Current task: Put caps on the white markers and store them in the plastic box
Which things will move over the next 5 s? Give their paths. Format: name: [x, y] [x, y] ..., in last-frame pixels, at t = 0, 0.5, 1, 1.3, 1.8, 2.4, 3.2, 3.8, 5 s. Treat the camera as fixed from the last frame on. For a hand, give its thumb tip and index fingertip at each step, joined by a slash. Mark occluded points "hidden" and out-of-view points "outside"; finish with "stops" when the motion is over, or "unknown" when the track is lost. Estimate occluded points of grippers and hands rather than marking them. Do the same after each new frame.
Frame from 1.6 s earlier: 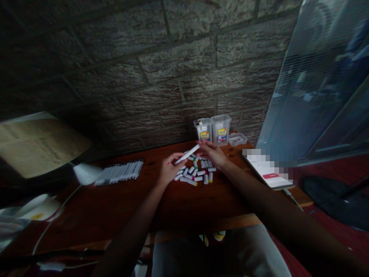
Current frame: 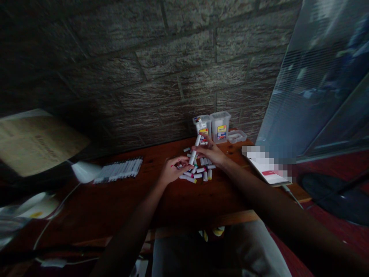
white marker with red ends: [195, 150] [195, 152] [201, 145] [210, 143] [214, 145] [215, 148] [214, 150] [213, 153] [184, 152]
left hand: [192, 167]/[190, 161] [194, 172]/[192, 164] [187, 160]/[189, 160] [183, 156]/[187, 160] [183, 156]/[186, 161] [183, 156]/[186, 161] [183, 156]/[186, 162] [184, 156]/[186, 162] [182, 156]/[182, 152]
right hand: [194, 148]/[198, 134] [194, 154]/[196, 135] [200, 141]/[203, 132] [210, 132]/[213, 130] [223, 124]/[212, 131] [222, 126]/[221, 141] [220, 127]/[219, 141] [219, 128]/[218, 141] [198, 144]/[195, 142]

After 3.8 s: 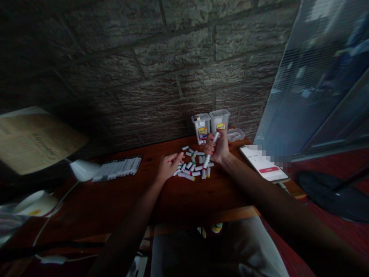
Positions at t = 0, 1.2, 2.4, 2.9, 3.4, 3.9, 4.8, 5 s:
white marker with red ends: [211, 151] [183, 150] [181, 152] [182, 152] [181, 152] [180, 153] [192, 157] [192, 159]
left hand: [183, 154]/[185, 160] [181, 155]/[181, 150] [182, 155]/[181, 152] [182, 155]/[181, 151] [182, 155]/[181, 153] [183, 156]/[180, 152] [190, 161]/[190, 156] [190, 163]/[190, 159]
right hand: [218, 126]/[216, 140] [197, 142]/[193, 141] [192, 142]/[193, 146] [192, 142]/[193, 149] [192, 145]/[191, 148] [192, 146]/[190, 149] [210, 127]/[194, 143] [212, 127]/[195, 142]

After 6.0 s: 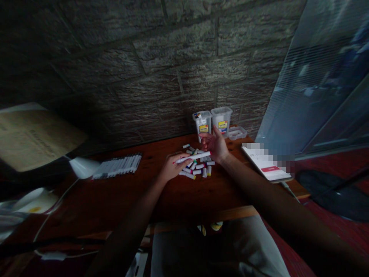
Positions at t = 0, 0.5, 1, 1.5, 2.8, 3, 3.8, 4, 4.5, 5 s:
white marker with red ends: [194, 157] [196, 160] [195, 161] [186, 151] [186, 151] [185, 151] [200, 143] [198, 145] stops
left hand: [191, 161]/[192, 158] [194, 164]/[193, 160] [194, 164]/[193, 160] [186, 155]/[185, 152] [186, 155]/[185, 151] [185, 154]/[185, 150] [193, 164]/[191, 153] [192, 163]/[190, 154] [193, 166]/[191, 156] [193, 166]/[191, 158]
right hand: [216, 123]/[200, 135] [210, 125]/[199, 138] [209, 128]/[200, 142] [199, 136]/[198, 145] [195, 139]/[194, 147] [192, 144]/[193, 146] [202, 135]/[207, 128] [202, 136]/[206, 129] [194, 144]/[202, 130] [195, 146]/[202, 128]

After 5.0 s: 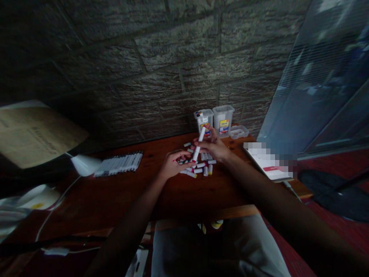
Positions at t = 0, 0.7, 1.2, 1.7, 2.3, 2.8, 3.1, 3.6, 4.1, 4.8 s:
white marker with red ends: [199, 145] [214, 134] [223, 137] [216, 140] [217, 141] [217, 140] [217, 140] [219, 141] [214, 140] [204, 151]
left hand: [194, 165]/[192, 156] [187, 153]/[189, 153] stops
right hand: [197, 144]/[203, 126] [213, 129]/[219, 118] [235, 115]/[218, 128] [215, 125]/[215, 141] [212, 127]/[214, 140] unknown

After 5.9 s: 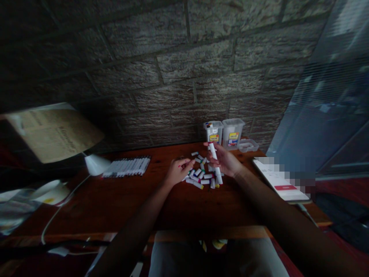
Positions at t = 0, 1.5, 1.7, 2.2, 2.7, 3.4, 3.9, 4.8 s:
white marker with red ends: [216, 163] [228, 154] [227, 156] [229, 155] stops
right hand: [212, 142]/[205, 145] [228, 134]/[226, 148] stops

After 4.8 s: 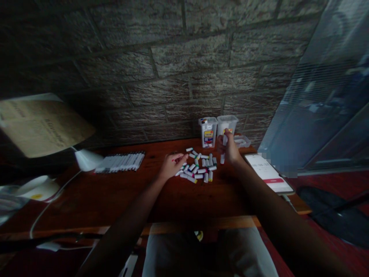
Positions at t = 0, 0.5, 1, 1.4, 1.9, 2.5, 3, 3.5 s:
white marker with red ends: [224, 148] [223, 147] [221, 149] [219, 146] [210, 144] [197, 158] [190, 155] [185, 154]
left hand: [188, 157]/[188, 163] [178, 150]/[180, 156] [169, 149]/[175, 157] [169, 149]/[175, 157] [168, 149]/[174, 154] [186, 159]/[185, 167] [176, 152]/[176, 167] [170, 148]/[174, 164]
right hand: [227, 128]/[223, 143] [215, 137]/[219, 148] [214, 141]/[214, 148] [213, 142]/[211, 143] [206, 145]/[205, 138] [200, 158]/[192, 154] [204, 149]/[205, 145] [198, 158]/[198, 154]

